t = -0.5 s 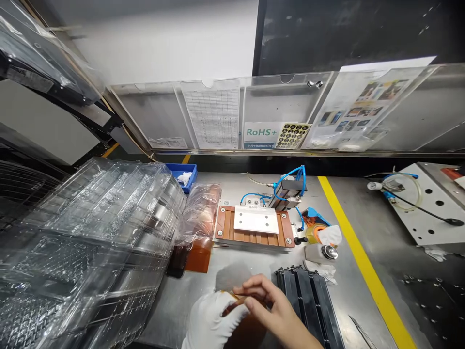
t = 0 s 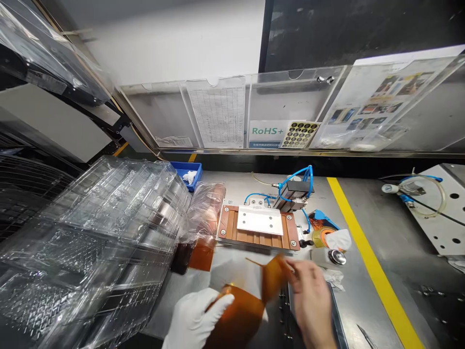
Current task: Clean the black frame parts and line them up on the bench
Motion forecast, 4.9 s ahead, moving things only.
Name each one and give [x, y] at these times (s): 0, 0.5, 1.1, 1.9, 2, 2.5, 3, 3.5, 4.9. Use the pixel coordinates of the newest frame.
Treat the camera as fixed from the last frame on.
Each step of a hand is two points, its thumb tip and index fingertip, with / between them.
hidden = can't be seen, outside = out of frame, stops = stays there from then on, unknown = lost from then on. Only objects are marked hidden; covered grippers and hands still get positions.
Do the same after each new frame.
stack of amber film sheets: [236, 318] [229, 305] [241, 308] [226, 304] [207, 296] [206, 277] stops
single amber film strip: [274, 276] [245, 264] [252, 267] [299, 262] [336, 260] [273, 294] [263, 281] [262, 233] [260, 220]
left hand: [216, 296]/[210, 308] [218, 288]/[217, 279] [238, 297]/[244, 298] [203, 285]/[201, 289] [191, 276]/[191, 277] [235, 275]/[236, 270] [248, 269]/[244, 278] [240, 225]/[236, 232] [240, 213]/[235, 216]
right hand: [298, 261]/[294, 265] [257, 282]/[254, 264] [245, 293]/[240, 283] [341, 256]/[333, 251] [370, 257]/[360, 252] [271, 274]/[270, 280] [275, 278]/[277, 283] [283, 228]/[290, 242] [277, 219]/[295, 224]

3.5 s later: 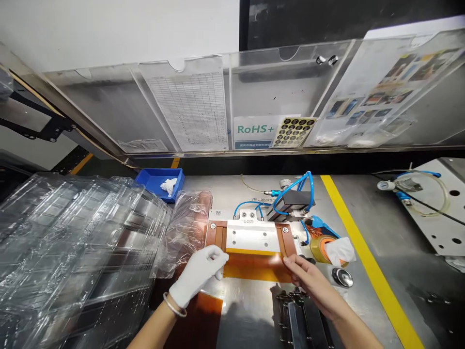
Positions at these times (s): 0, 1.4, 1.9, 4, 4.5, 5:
single amber film strip: [256, 266] [252, 242] [252, 243] [253, 242] [253, 242] hidden
black frame with window: hidden hidden hidden [249, 286] [254, 261] [253, 245]
left hand: [228, 257]/[223, 267] [228, 233]/[223, 238] [227, 234]/[224, 240] [249, 302]/[245, 286] [245, 275]/[253, 269] [265, 285]/[261, 258]
right hand: [282, 258]/[291, 273] [272, 238]/[294, 242] [312, 270]/[306, 266] unknown

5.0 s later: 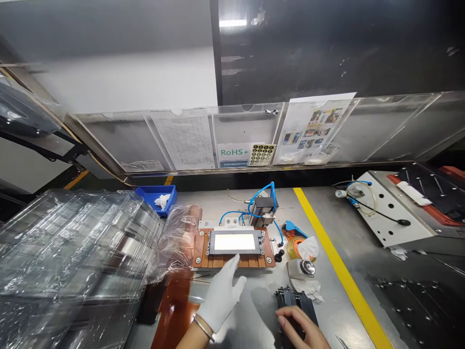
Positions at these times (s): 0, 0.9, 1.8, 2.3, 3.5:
black frame with window: [235, 242] [235, 241] [221, 307] [215, 325] [230, 313]
left hand: [243, 273]/[241, 254] [211, 247]/[210, 242] [169, 282]/[188, 289] unknown

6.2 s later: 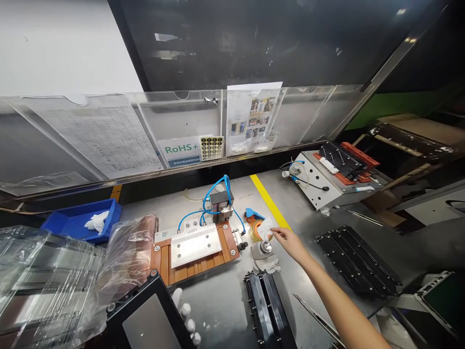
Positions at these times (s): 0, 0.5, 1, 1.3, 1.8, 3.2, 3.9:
black frame with window: hidden hidden [176, 343] [184, 347] outside outside outside
white wiping cloth: [266, 232] [270, 231] [273, 256] [268, 255] [264, 257] [197, 314] outside
right hand: [270, 228]/[271, 231] [271, 222]/[271, 224] [272, 253]/[272, 253] [272, 254]/[264, 248] [268, 257]/[264, 251] [218, 312]/[203, 300] [198, 345]/[178, 344]

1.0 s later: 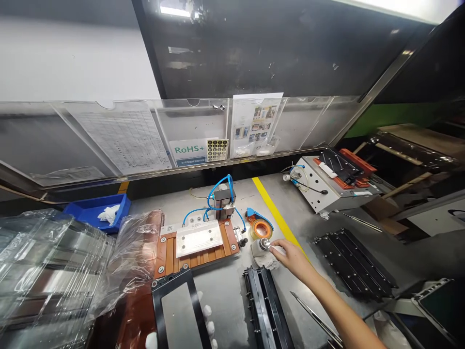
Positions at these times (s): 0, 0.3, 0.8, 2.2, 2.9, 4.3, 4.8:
black frame with window: [180, 318] [187, 323] [192, 336] [199, 340] outside outside outside
white wiping cloth: [270, 246] [265, 246] [261, 247] [201, 284] [179, 317] hidden [214, 296]
left hand: [180, 317]/[195, 299] [168, 268]/[192, 264] [147, 289]/[167, 282] [165, 328]/[184, 308] [152, 315]/[162, 289] [138, 320]/[154, 315] [140, 319]/[158, 306]
right hand: [270, 247]/[269, 248] [269, 248]/[263, 243] [266, 250]/[263, 246] [218, 291]/[205, 281] [201, 314]/[184, 312] unknown

